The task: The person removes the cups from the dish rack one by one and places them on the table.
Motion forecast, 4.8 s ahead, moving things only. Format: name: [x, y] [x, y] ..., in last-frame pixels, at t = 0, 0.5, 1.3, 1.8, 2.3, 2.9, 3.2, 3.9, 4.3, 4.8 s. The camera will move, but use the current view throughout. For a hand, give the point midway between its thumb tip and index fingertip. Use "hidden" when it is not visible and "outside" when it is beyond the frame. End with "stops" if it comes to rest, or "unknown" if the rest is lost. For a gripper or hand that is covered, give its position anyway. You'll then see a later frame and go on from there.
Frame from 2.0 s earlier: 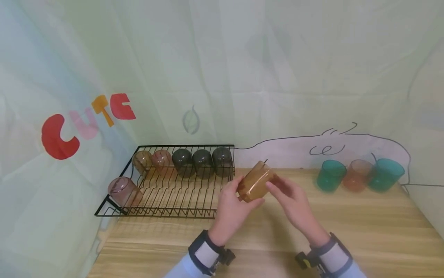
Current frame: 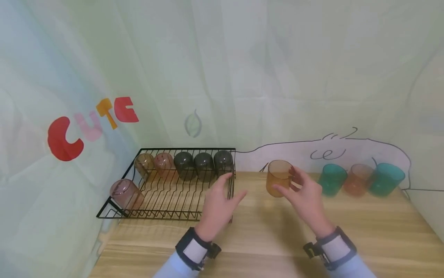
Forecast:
amber translucent cup: [279, 178] [297, 175] [303, 178] stops
left hand: [231, 180] [214, 178] [211, 180] [211, 181] [206, 179] [167, 166] [155, 169] [136, 177] [133, 182] [130, 184]
right hand: [272, 175] [290, 172] [296, 175] [299, 176] [301, 177] [295, 172] [276, 184] [260, 197] stops

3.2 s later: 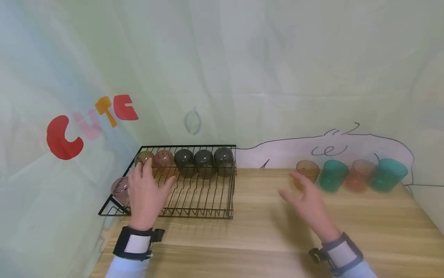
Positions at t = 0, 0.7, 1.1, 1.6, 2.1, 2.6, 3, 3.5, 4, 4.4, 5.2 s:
pink translucent cup: [123, 192] [126, 190] [127, 189] [128, 190] [134, 186] [163, 170] [186, 166] [216, 164] [246, 169] [254, 171] [254, 173]
left hand: [155, 167] [136, 175] [133, 180] [131, 182] [133, 181] [152, 168] [176, 163] [204, 163] [231, 168] [239, 171] [241, 176]
right hand: [276, 180] [260, 194] [258, 196] [258, 197] [260, 195] [261, 192] [261, 189] [261, 186] [255, 185] [258, 182] [262, 174]

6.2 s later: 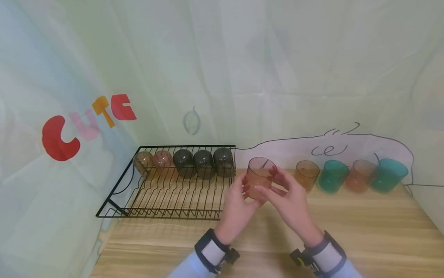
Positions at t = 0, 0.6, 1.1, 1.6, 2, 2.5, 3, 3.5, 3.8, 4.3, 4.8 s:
pink translucent cup: [259, 178] [262, 181] [262, 179] [271, 173] [278, 172] stops
left hand: [249, 184] [251, 186] [250, 185] [235, 179] [231, 178] [229, 178] [228, 179] [222, 174] [215, 168] [214, 163] [216, 166]
right hand: [255, 175] [256, 178] [255, 176] [264, 171] [270, 171] [272, 172] [272, 172] [274, 173] [274, 175] [251, 184] [244, 192]

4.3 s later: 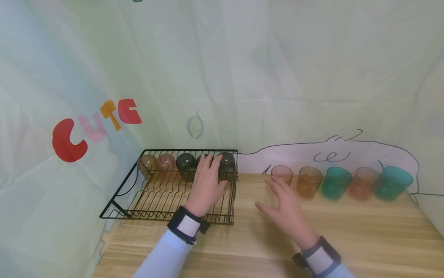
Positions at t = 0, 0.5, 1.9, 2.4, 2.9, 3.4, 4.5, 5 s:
dark gray translucent cup: [227, 164] [227, 164] [227, 167] [226, 174] [223, 177] [215, 172] [241, 171] [250, 175]
left hand: [216, 168] [218, 171] [223, 167] [220, 169] [215, 171] [206, 168] [221, 169] [230, 174]
right hand: [253, 189] [246, 197] [246, 198] [247, 199] [250, 199] [255, 194] [253, 186] [254, 183]

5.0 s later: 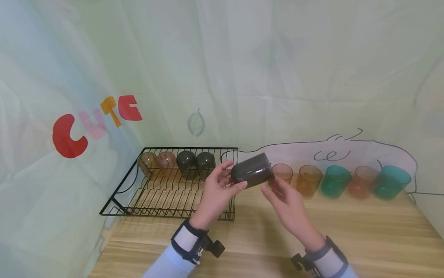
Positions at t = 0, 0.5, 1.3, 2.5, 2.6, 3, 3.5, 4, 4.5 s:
dark gray translucent cup: [253, 171] [256, 173] [259, 179] [323, 167] [337, 166] [386, 178] [407, 199] [407, 203] [407, 204]
left hand: [232, 170] [237, 178] [246, 184] [223, 169] [219, 169] [210, 170] [210, 176] [207, 177] [204, 176]
right hand: [256, 179] [255, 177] [251, 176] [312, 164] [325, 163] [376, 174] [402, 195] [403, 201] [406, 201]

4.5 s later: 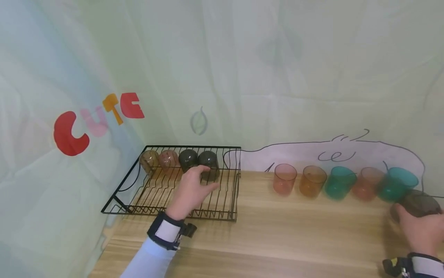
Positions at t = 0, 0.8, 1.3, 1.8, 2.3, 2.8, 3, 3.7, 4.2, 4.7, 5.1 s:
dark gray translucent cup: [208, 163] [208, 163] [208, 163] [208, 163] [208, 163] [211, 165] [212, 167] [213, 165] [232, 158] [247, 161] [251, 163]
left hand: [206, 175] [200, 159] [205, 157] [211, 161] [210, 162] [207, 163] [206, 163] [207, 159] [217, 151] [227, 155] [230, 157]
right hand: [414, 204] [382, 172] [289, 176] [252, 193] [248, 196] [247, 195] [248, 195] [252, 191] [250, 191] [251, 184] [252, 181]

